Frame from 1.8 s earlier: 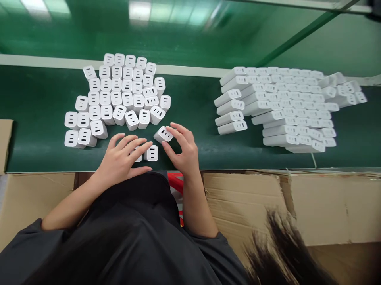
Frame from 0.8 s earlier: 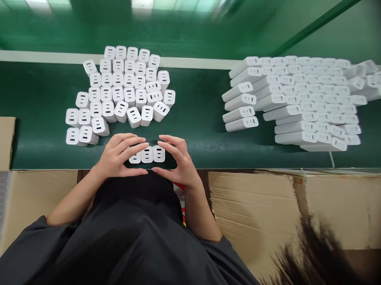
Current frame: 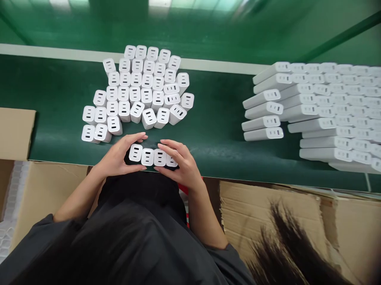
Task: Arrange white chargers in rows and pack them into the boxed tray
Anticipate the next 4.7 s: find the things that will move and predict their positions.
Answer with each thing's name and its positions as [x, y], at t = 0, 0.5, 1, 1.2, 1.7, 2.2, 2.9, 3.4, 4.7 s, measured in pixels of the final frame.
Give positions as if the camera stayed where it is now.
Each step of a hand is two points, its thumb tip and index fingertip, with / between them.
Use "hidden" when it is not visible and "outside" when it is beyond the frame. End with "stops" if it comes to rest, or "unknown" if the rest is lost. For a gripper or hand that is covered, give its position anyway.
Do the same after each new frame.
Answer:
white USB charger: [171, 159] [172, 159] [171, 159] [171, 159] [171, 158] [171, 159] [171, 159] [169, 161] [266, 127]
white USB charger: [148, 157] [147, 156] [147, 156] [147, 156] [147, 155] [147, 155] [147, 154] [141, 155] [138, 151]
white USB charger: [136, 152] [135, 152] [135, 152] [136, 153] [135, 153] [135, 153] [134, 153] [128, 155] [126, 151]
left hand: [144, 167]/[145, 134] [144, 166]/[147, 137] [145, 165]/[147, 139] [145, 165]/[147, 139] [145, 163]/[148, 140] [145, 163]/[147, 140] [144, 163]/[147, 142] [141, 162]/[146, 145] [137, 157]/[142, 142]
right hand: [156, 165]/[157, 146] [156, 165]/[156, 144] [155, 165]/[157, 144] [156, 165]/[156, 149] [158, 163]/[152, 163] [159, 164]/[164, 157] [162, 165]/[164, 147] [166, 166]/[169, 146] [246, 123]/[284, 101]

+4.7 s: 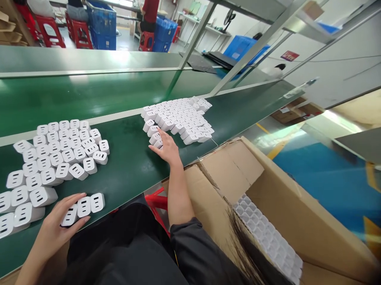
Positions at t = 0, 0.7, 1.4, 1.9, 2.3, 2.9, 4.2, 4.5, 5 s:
white USB charger: [160, 143] [159, 144] [162, 142] [166, 152] stops
white USB charger: [69, 215] [68, 215] [70, 214] [77, 213] hidden hidden hidden hidden hidden
white USB charger: hidden hidden hidden [143, 156] [110, 195] [107, 199] [107, 200] [108, 202] [135, 167]
left hand: [84, 214]/[84, 196] [84, 213]/[84, 196] [86, 214]/[85, 196] [95, 216]/[88, 195] [102, 215]/[94, 193] [104, 211]/[99, 193] [104, 211]/[100, 193] [104, 211]/[99, 193] [99, 210]/[97, 192]
right hand: [151, 145]/[158, 129] [152, 144]/[160, 127] [154, 141]/[162, 130] [143, 160]/[146, 141] [113, 205]/[106, 180] [110, 206]/[102, 182] [110, 207]/[101, 184] [111, 211]/[102, 196] [135, 171]/[135, 164]

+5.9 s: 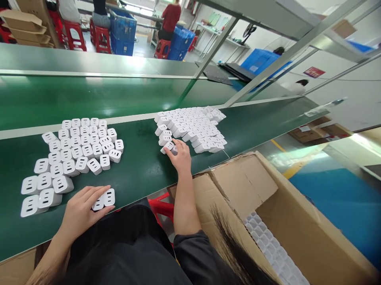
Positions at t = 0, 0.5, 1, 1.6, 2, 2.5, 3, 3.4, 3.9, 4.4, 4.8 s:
white USB charger: [166, 135] [166, 135] [164, 135] [122, 191] [120, 194] [121, 195] [121, 195] [120, 195] [154, 153] [164, 142] [164, 141]
left hand: [109, 202]/[109, 188] [109, 202]/[109, 187] [109, 201]/[108, 187] [112, 204]/[110, 187] [113, 204]/[110, 188] [113, 205]/[111, 188] [114, 207]/[111, 187] [116, 206]/[113, 185] [113, 201]/[111, 185] stops
right hand: [165, 147]/[171, 140] [163, 146]/[171, 132] [161, 135]/[171, 126] [125, 197]/[117, 177] [118, 204]/[112, 185] [118, 204]/[112, 186] [119, 205]/[113, 184] [118, 205]/[113, 184] [149, 157]/[152, 145] [160, 143]/[168, 130] [161, 140]/[166, 132]

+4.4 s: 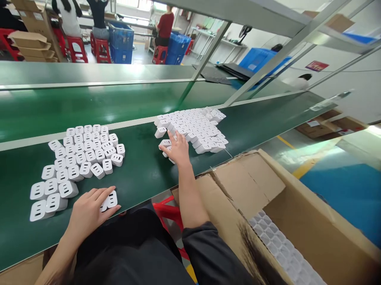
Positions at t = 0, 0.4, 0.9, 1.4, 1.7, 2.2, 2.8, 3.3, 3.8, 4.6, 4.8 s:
white USB charger: [177, 158] [177, 158] [177, 158] [177, 158] [177, 158] [177, 158] [186, 143] hidden hidden hidden hidden
white USB charger: [111, 199] [112, 198] [111, 198] [111, 198] [111, 198] [110, 197] [111, 196] [111, 197] [114, 199] outside outside
white USB charger: [103, 204] [103, 204] [103, 203] [103, 203] [102, 203] [102, 202] [102, 202] [103, 203] [107, 204] outside outside
left hand: [116, 203]/[113, 188] [116, 202]/[113, 187] [116, 201]/[112, 187] [115, 200]/[112, 187] [115, 200]/[112, 187] [114, 199]/[112, 186] [114, 200]/[112, 186] [115, 199]/[112, 186] [122, 205]/[115, 189] outside [20, 217]/outside
right hand: [161, 145]/[168, 132] [162, 143]/[167, 135] [153, 141]/[156, 130] [163, 135]/[161, 127] [165, 131]/[167, 120] [167, 133]/[165, 124] [183, 141]/[187, 139] [174, 135]/[174, 128] [155, 141]/[157, 132] [146, 154]/[146, 142] [140, 156]/[138, 144]

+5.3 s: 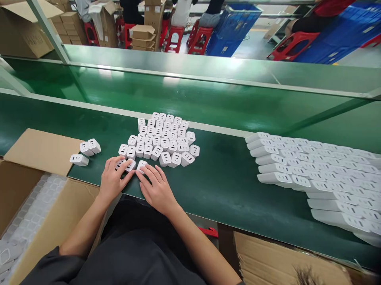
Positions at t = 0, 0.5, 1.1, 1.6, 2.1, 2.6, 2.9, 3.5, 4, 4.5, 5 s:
white USB charger: [118, 165] hidden hidden hidden hidden hidden [130, 166] hidden hidden [132, 169] [132, 169]
white USB charger: [130, 165] [132, 170] hidden hidden hidden hidden hidden hidden [142, 173] stops
white USB charger: [142, 166] [137, 179] [144, 188] [143, 173] [145, 175] [152, 170] stops
white USB charger: [166, 158] [166, 158] [166, 158] [162, 161] [161, 168] [161, 169] [161, 170] [161, 173] stops
white USB charger: [176, 159] [176, 159] [176, 159] [176, 158] [173, 160] [171, 169] [169, 169] [170, 172] stops
white USB charger: [188, 158] [188, 158] [188, 158] [188, 158] [188, 158] [188, 158] [185, 166] [182, 176] stops
white USB charger: [195, 150] [195, 150] [195, 150] [195, 150] [195, 150] [195, 150] [195, 150] [193, 150] [190, 174] stops
left hand: [131, 170]/[131, 162] [139, 184]/[136, 167] [141, 192]/[155, 182] [149, 190]/[157, 172] [148, 181]/[156, 167] [154, 180]/[157, 161] [165, 178]/[168, 163] [163, 165]/[162, 153] [156, 155]/[162, 146] [148, 155]/[153, 141] [139, 154]/[142, 141]
right hand: [142, 183]/[133, 171] [150, 189]/[141, 173] [146, 194]/[154, 168] [162, 177]/[160, 164] [173, 174]/[167, 163] [173, 175]/[171, 163] [185, 169]/[181, 159] [200, 161]/[197, 144] [200, 182]/[189, 175] [202, 183]/[194, 174] [158, 156]/[150, 151]

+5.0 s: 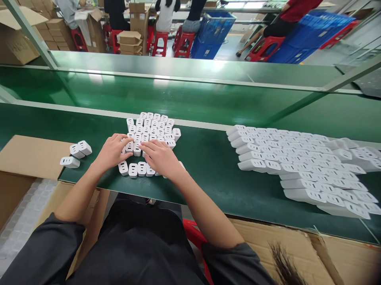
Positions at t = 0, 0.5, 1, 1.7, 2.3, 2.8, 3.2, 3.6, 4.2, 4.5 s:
white USB charger: [123, 167] [123, 167] [123, 167] [114, 164] [103, 167] [103, 167] [103, 167] [103, 167] [117, 167] [120, 167]
white USB charger: [133, 169] [133, 169] [133, 169] [124, 169] [114, 169] stops
white USB charger: hidden hidden [106, 146] [96, 150] [96, 151] [90, 156] [89, 165] [85, 163] [102, 167] [105, 167]
white USB charger: hidden hidden [112, 157] [105, 148] [105, 148] [102, 154] [101, 154] [97, 163] [110, 166] [112, 166]
left hand: [130, 152]/[132, 140] [129, 150]/[130, 146] [104, 157]/[117, 155] [117, 171]/[118, 160] [100, 155]/[97, 146] [91, 161]/[92, 149] [87, 168]/[91, 154] [92, 168]/[89, 153] [113, 172]/[114, 156] [118, 173]/[117, 157]
right hand: [147, 153]/[139, 149] [141, 152]/[136, 151] [127, 155]/[128, 148] [121, 175]/[120, 166] [119, 156]/[116, 151] [107, 152]/[105, 150] [96, 152]/[106, 148] [97, 160]/[99, 159] [147, 154]/[145, 145] [146, 156]/[144, 148]

